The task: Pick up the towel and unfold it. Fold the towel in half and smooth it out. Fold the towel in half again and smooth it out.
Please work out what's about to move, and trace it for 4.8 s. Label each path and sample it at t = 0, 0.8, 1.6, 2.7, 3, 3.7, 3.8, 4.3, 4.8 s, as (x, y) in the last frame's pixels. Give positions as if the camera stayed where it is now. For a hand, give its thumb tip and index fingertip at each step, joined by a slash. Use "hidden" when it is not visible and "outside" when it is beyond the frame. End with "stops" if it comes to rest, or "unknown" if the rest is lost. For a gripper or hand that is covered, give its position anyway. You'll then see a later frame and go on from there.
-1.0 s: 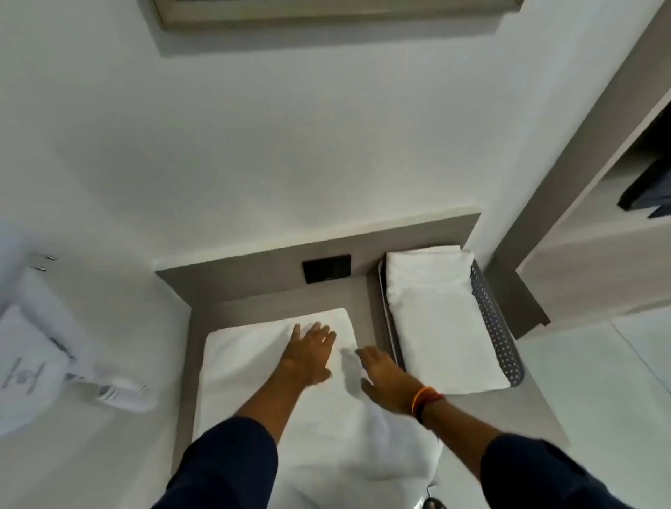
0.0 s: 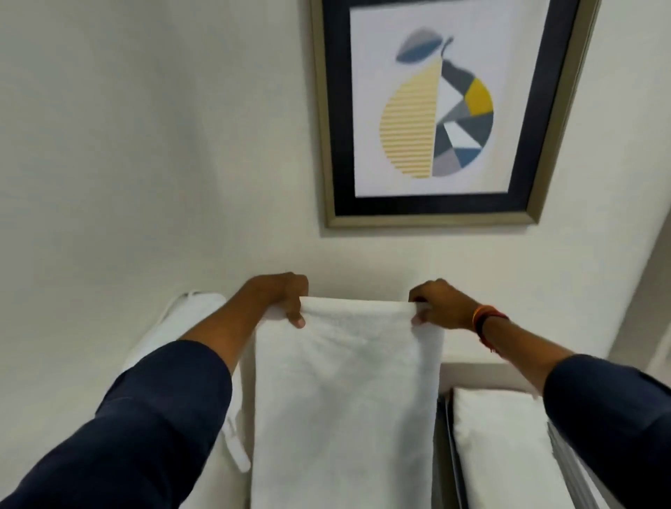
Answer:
white towel: (346, 420) (363, 270) (342, 298) (360, 499) (360, 476) (355, 490) (355, 495) outside outside
left hand: (297, 331)/(294, 308) (267, 143)/(260, 128) (257, 171)/(252, 165) (301, 439)/(299, 424) (303, 442)/(297, 421) outside/(335, 480) (352, 507)/(333, 475) outside (328, 494)/(312, 475)
right hand: (415, 322)/(418, 312) (425, 111)/(423, 102) (427, 155)/(431, 145) (403, 419)/(404, 421) (398, 407)/(395, 405) (376, 499)/(381, 464) (377, 496)/(381, 461) outside (432, 497)/(423, 473)

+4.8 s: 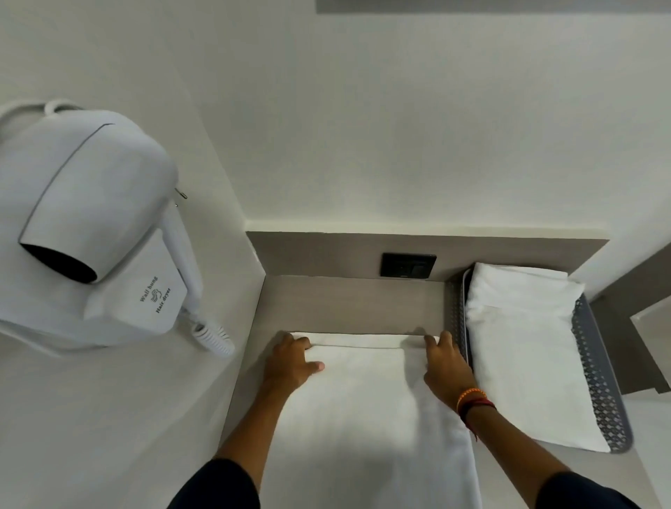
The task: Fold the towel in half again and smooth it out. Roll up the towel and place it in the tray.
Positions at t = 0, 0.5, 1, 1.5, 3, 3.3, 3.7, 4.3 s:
white towel: (367, 425) (367, 396) (366, 417) (367, 432) (360, 393) (361, 390) (351, 395) (356, 406)
left hand: (325, 365)/(308, 345) (317, 337)/(310, 327) (367, 387)/(354, 355) outside/(348, 470) (364, 377)/(352, 347) (367, 381)/(353, 347) (367, 377)/(373, 346) (347, 401)/(332, 357)
right hand: (440, 371)/(431, 347) (428, 339)/(423, 333) (397, 398)/(397, 362) outside/(387, 476) (376, 385)/(373, 350) (375, 380)/(375, 348) (358, 398)/(386, 370) (372, 423)/(385, 358)

